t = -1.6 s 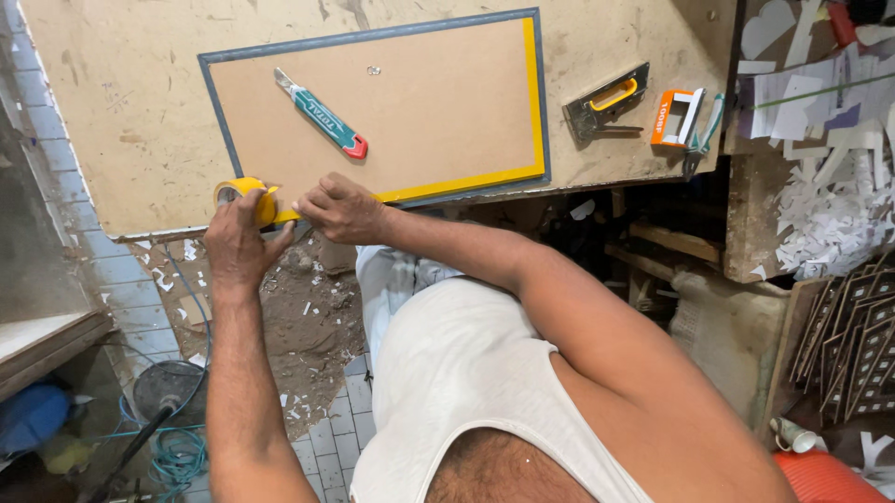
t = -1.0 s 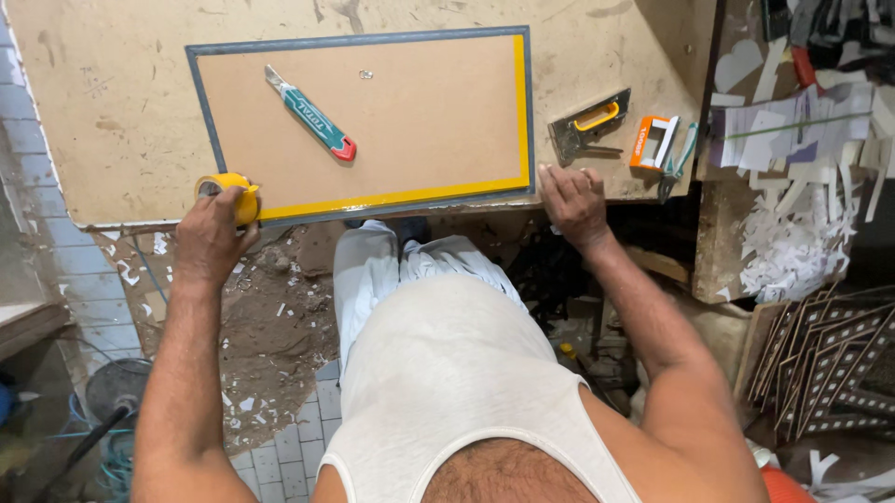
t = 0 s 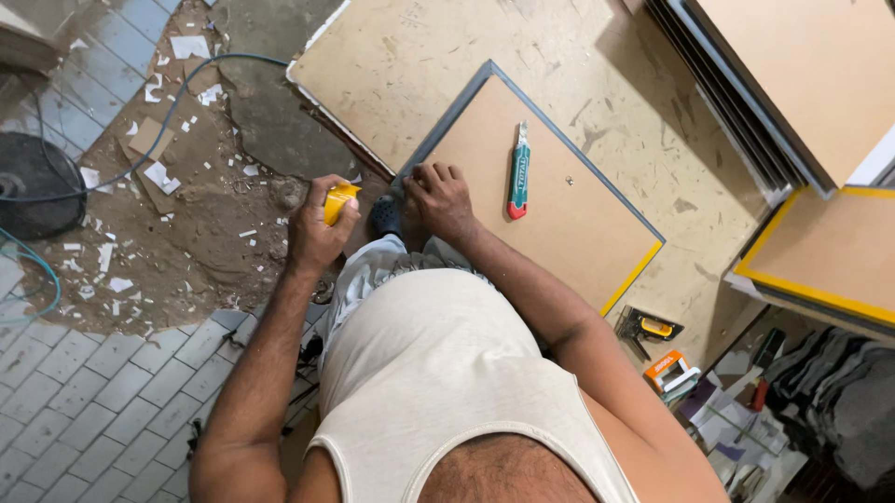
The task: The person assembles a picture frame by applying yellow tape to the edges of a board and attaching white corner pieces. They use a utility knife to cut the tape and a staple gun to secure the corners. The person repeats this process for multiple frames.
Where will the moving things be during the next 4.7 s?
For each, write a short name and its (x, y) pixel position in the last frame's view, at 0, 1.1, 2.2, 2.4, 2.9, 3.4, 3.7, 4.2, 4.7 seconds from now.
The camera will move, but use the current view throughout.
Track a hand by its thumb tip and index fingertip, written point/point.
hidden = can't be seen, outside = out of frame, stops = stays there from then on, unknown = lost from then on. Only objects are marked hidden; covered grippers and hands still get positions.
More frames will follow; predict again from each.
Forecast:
yellow tape roll: (338, 204) (388, 196) (395, 187) (393, 187) (386, 187) (385, 200) (385, 197) (378, 196) (376, 168)
teal and red utility knife: (519, 175) (519, 175) (519, 175) (519, 175) (516, 163) (439, 204) (438, 205) (469, 218) (510, 202)
left hand: (354, 202)/(342, 181) (411, 200)/(397, 186) (413, 171)/(404, 173) (413, 171)/(401, 172) (403, 174)/(394, 179) (402, 175)/(391, 169) (401, 178)/(389, 172) (391, 184)/(382, 177) (407, 175)/(380, 152)
right hand: (407, 195)/(403, 178) (497, 71)/(503, 66) (488, 56)/(527, 9) (429, 132)/(481, 63) (481, 166)/(517, 144) (428, 213)/(430, 189) (424, 216)/(425, 193) (447, 221)/(458, 204) (432, 182)/(416, 164)

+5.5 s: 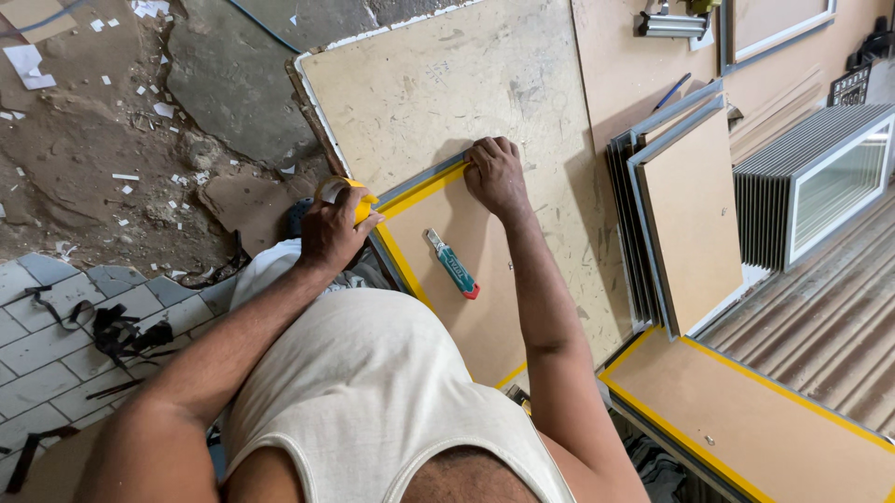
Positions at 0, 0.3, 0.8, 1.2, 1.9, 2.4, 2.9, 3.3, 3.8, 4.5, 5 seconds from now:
yellow tape roll: (347, 201) (350, 203) (403, 228) (489, 295) (490, 193) (492, 199) (492, 201) (494, 206) (506, 208) (479, 137) (473, 138)
left hand: (384, 217)/(369, 190) (379, 217)/(367, 187) (423, 243)/(419, 216) (508, 318)/(521, 292) (513, 226)/(513, 208) (513, 224)/(511, 210) (513, 223)/(511, 211) (516, 225)/(513, 214) (522, 230)/(517, 214) (496, 153)/(492, 148) (488, 153)/(488, 145)
right hand: (466, 160)/(462, 152) (366, 237)/(383, 202) (439, 247)/(453, 230) (518, 306)/(519, 312) (578, 362)/(574, 366) (583, 357)/(578, 362) (579, 353)/(589, 362) (525, 309)/(561, 308) (556, 321)/(589, 341) (552, 308)/(582, 328) (554, 306)/(584, 325)

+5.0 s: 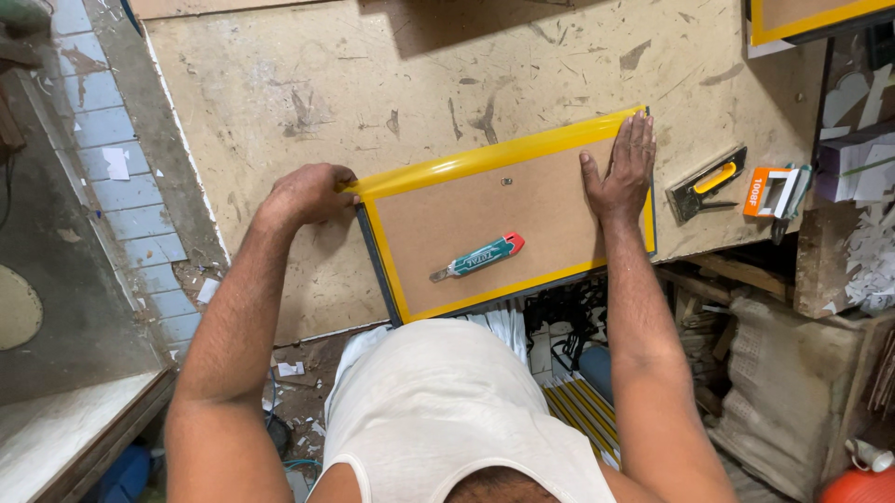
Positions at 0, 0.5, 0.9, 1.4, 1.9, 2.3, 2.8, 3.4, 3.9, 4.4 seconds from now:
yellow tape roll: (344, 187) (344, 185) (346, 184) (347, 183) (345, 187) (344, 187) (313, 169) (282, 181) stops
teal and red utility knife: (480, 257) (480, 257) (480, 257) (480, 257) (436, 235) (379, 236) (407, 256) (432, 253) stops
left hand: (356, 202)/(351, 185) (357, 202)/(348, 186) (356, 204)/(347, 184) (359, 202)/(345, 185) (349, 204)/(341, 187) (350, 206)/(341, 189) (314, 184)/(311, 176) (389, 207)/(384, 190) (410, 196)/(402, 187) (418, 187)/(409, 179)
right hand: (579, 148)/(631, 107) (575, 145)/(629, 106) (569, 143)/(628, 107) (345, 272)/(370, 192) (419, 260)/(429, 244) (366, 260)/(383, 247) (396, 278)/(417, 267) (405, 221)/(396, 194) (599, 142)/(602, 134) (512, 178)/(523, 159)

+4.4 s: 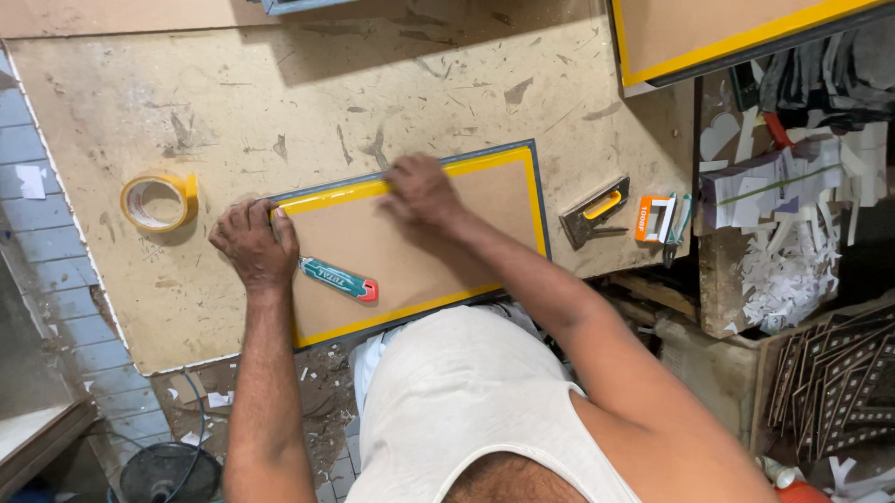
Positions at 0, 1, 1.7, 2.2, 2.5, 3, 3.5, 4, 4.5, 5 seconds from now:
picture frame with brown backing board: (406, 245) (406, 245) (428, 244) (412, 240) (429, 255) (452, 280) (470, 252) (460, 246) (455, 250) (438, 302)
teal and red utility knife: (336, 278) (332, 281) (573, 93) stops
white paper corner piece: hidden hidden hidden hidden (764, 136) (786, 137) (649, 166) (633, 165) (653, 178) (649, 256)
left hand: (281, 210)/(272, 202) (336, 273)/(308, 247) (570, 234)/(545, 184) (501, 307)/(492, 263) (501, 302)/(506, 279) (551, 275)/(555, 265) (669, 193)/(677, 164) (649, 175)/(664, 152) (654, 190)/(657, 173) (572, 295)/(577, 255)
right hand: (374, 203)/(387, 184) (599, 267)/(612, 281) (758, 176)/(776, 166) (739, 148)/(754, 136) (740, 149)/(748, 139) (803, 132)/(809, 131) (670, 177)/(682, 167) (616, 170)/(625, 162) (642, 184)/(662, 169) (650, 271)/(660, 247)

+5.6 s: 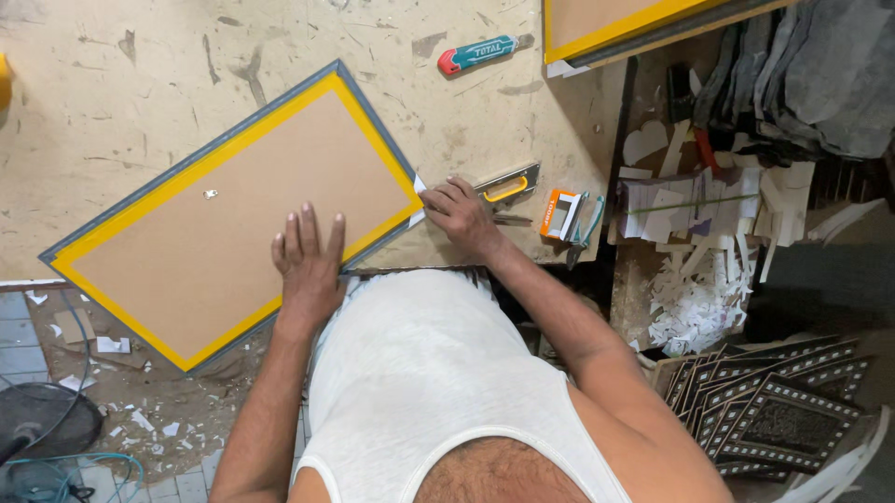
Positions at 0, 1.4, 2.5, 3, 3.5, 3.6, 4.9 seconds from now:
picture frame with brown backing board: (238, 217) (225, 223) hidden hidden (342, 286) (342, 295) (201, 489)
metal staple gun with yellow handle: (505, 191) (443, 219) (502, 194) stops
white paper corner piece: (418, 197) (419, 196) hidden hidden (535, 192) (541, 196) hidden
white paper corner piece: (645, 141) (645, 141) (645, 141) (653, 140) (655, 137) (654, 137) (494, 239)
left hand: (335, 271)/(340, 219) (417, 218)/(414, 197) unknown
right hand: (432, 215)/(427, 207) (427, 227)/(450, 226) (441, 198)/(430, 175) (645, 155)/(662, 143) (637, 157)/(657, 147) (636, 158)/(655, 149) (554, 228)/(577, 200)

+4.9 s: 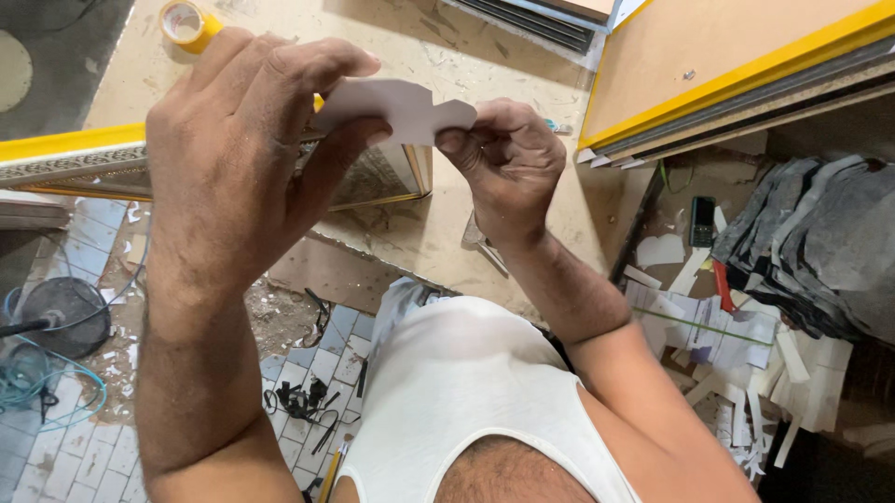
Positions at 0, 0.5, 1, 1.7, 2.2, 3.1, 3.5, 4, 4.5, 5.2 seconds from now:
picture frame with brown backing board: (133, 161) (122, 177) (288, 280) (297, 184) (302, 193) (307, 192) (307, 195) (339, 203) (361, 190) (281, 144)
metal staple gun with yellow handle: (480, 238) (480, 238) (480, 238) (480, 238) (487, 238) (476, 248) (515, 218) stops
white paper corner piece: (394, 109) (407, 133) (404, 360) (433, 235) (438, 239) (434, 240) (434, 221) (453, 224) hidden hidden
white paper corner piece: (660, 250) (660, 250) (660, 250) (660, 250) (660, 250) (660, 250) (660, 250) (660, 250) (667, 251) (487, 192)
left hand: (371, 130)/(344, 73) (385, 146)/(362, 117) (306, 374)/(307, 302) (401, 272)/(404, 229) (440, 256)/(434, 239) (425, 248)/(411, 212) (288, 232)/(235, 226) (314, 198)/(293, 194) (331, 170)/(321, 187) (448, 188)/(442, 162)
right hand: (449, 137)/(467, 117) (431, 144)/(456, 130) (407, 387)/(422, 331) (444, 250)/(439, 245) (477, 264)/(491, 239) (454, 255)/(484, 250) (430, 272)/(417, 239) (522, 209)/(545, 184) (645, 244)/(655, 245) (512, 211)/(522, 208)

